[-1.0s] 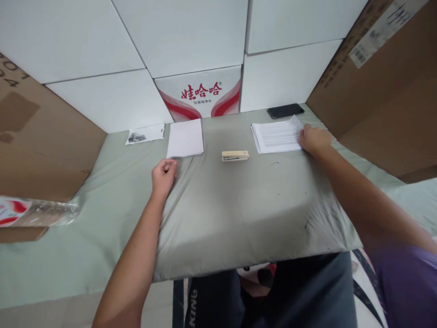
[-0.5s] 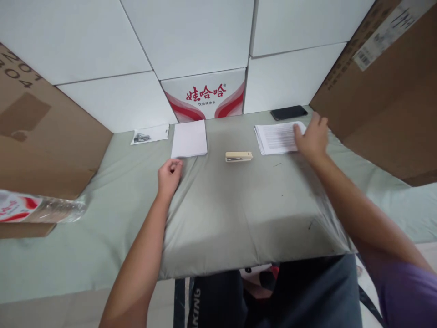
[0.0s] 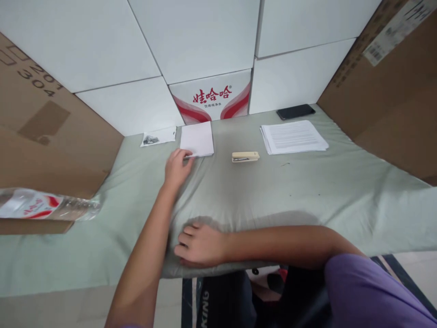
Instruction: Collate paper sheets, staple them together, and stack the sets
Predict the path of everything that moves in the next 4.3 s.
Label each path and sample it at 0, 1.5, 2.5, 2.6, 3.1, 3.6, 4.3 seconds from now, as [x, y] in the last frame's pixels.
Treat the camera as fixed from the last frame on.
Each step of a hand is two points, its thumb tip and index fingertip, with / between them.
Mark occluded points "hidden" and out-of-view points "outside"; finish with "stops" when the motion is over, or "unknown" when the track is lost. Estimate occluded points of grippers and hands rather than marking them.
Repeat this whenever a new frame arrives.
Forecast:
printed text paper set: [197, 138] [197, 139] [197, 139] [197, 139] [198, 137] [181, 136] [255, 177]
left hand: [193, 158]/[194, 155] [202, 147]/[200, 154] [207, 153]/[208, 155] [206, 152]/[207, 153] [202, 148]/[203, 148] [148, 115]/[149, 114] [231, 165]/[227, 164]
right hand: [178, 263]/[182, 252] [186, 258]/[190, 250] [185, 258]/[190, 250] [186, 257]/[190, 250] [185, 258]/[191, 251] [211, 165]/[213, 159] [281, 160]/[276, 162]

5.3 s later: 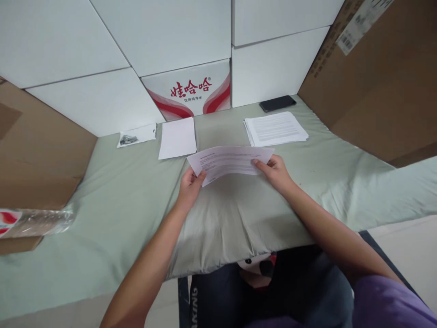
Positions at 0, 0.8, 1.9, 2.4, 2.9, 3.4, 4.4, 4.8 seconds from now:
printed text paper set: [230, 162] [231, 164] [236, 173] [231, 189] [229, 187] [228, 187] [225, 188] [226, 191]
left hand: [204, 171]/[205, 164] [207, 171]/[209, 166] [211, 173]/[215, 173] [205, 178]/[205, 182] [199, 178]/[200, 184] stops
right hand: [253, 161]/[250, 160] [252, 164]/[249, 165] [261, 155]/[254, 159] unknown

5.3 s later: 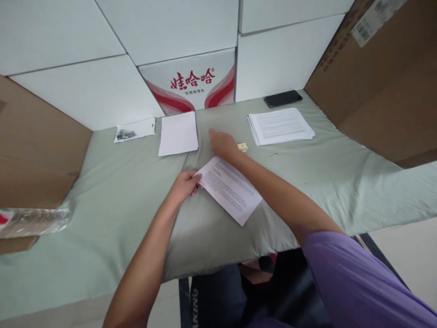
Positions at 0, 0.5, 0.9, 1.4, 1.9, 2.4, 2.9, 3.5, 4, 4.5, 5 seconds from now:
printed text paper set: [229, 190] [228, 188] [206, 176] [236, 141] [286, 104] [281, 124] [280, 125] [278, 126] [279, 127] [284, 125] [284, 125]
left hand: [203, 175]/[203, 183] [202, 175]/[201, 182] [173, 166]/[174, 172] [215, 174]/[211, 172] [219, 179]/[218, 178] [218, 179]/[218, 179] [219, 180]/[218, 179] [219, 180]/[218, 180] [220, 181]/[218, 180] [205, 170]/[203, 181] [192, 150]/[189, 137]
right hand: [216, 139]/[213, 137] [216, 130]/[213, 132] [228, 155]/[227, 157] [262, 144]/[264, 150] [313, 104]/[316, 114] [306, 120]/[305, 125] [308, 124]/[307, 129] [306, 125]/[304, 128] [310, 120]/[322, 117] [192, 277]/[198, 278] [182, 295]/[187, 296]

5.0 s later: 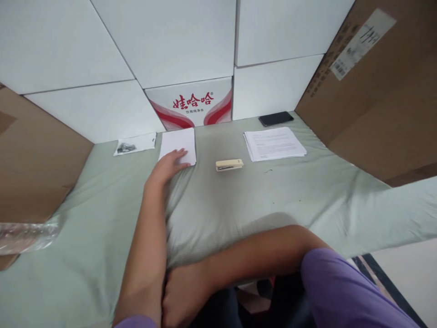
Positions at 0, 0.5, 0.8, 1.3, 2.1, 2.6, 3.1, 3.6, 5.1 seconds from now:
paper set with printed tables: [178, 145] [179, 144] [180, 143] [179, 145] [178, 145] [178, 145] [154, 143] [224, 162] [225, 172]
left hand: [190, 164]/[188, 151] [182, 157]/[182, 156] [179, 159]/[183, 156] [187, 165]/[189, 162] [183, 161]/[184, 160] [181, 158]/[179, 159] [147, 137]/[142, 129] [185, 151]/[185, 143] [199, 175]/[199, 168]
right hand: [169, 326]/[176, 327] outside/[170, 327] outside/[170, 323] outside/[171, 324] outside/[170, 322] outside/[171, 323] [159, 295]/[169, 282] [246, 174]/[239, 167] [250, 169]/[247, 168]

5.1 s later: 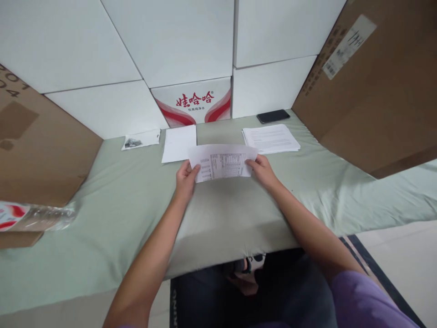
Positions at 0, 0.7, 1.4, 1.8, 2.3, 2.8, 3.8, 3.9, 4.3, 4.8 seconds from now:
paper set with printed tables: [223, 162] [223, 166] [216, 181] [202, 189] [203, 187] [205, 187] [210, 193] [215, 196] [230, 191] [236, 188]
left hand: [200, 166]/[199, 161] [201, 167]/[201, 164] [193, 173]/[195, 175] [184, 183]/[182, 187] [186, 183]/[184, 186] [187, 181]/[184, 186] [192, 182]/[192, 186] [197, 182]/[197, 186] [205, 182]/[204, 189] [207, 177]/[208, 182]
right hand: [246, 161]/[243, 161] [245, 165]/[242, 168] [235, 169]/[231, 168] [235, 171]/[232, 165] [236, 171]/[233, 164] [242, 166]/[243, 163] [219, 156]/[219, 157] [216, 169]/[216, 170] [240, 172]/[240, 177] [244, 170]/[243, 171]

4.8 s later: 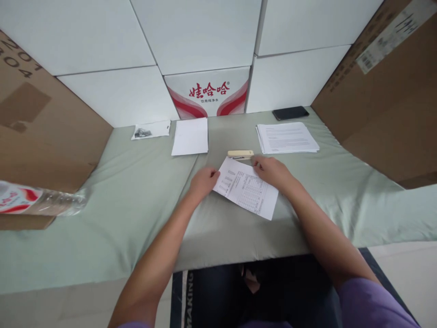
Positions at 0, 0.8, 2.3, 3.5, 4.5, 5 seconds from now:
paper set with printed tables: [247, 187] [245, 185] [245, 188] [236, 190] [293, 130] [288, 132]
left hand: [218, 173]/[218, 179] [220, 173]/[220, 175] [222, 173]/[222, 173] [211, 173]/[210, 175] [234, 175]/[232, 178] [237, 180]/[236, 182]
right hand: [258, 168]/[256, 169] [229, 138]/[227, 138] [228, 144]/[226, 141] [230, 132]/[229, 136] [313, 139]/[312, 146] [311, 133]/[310, 139]

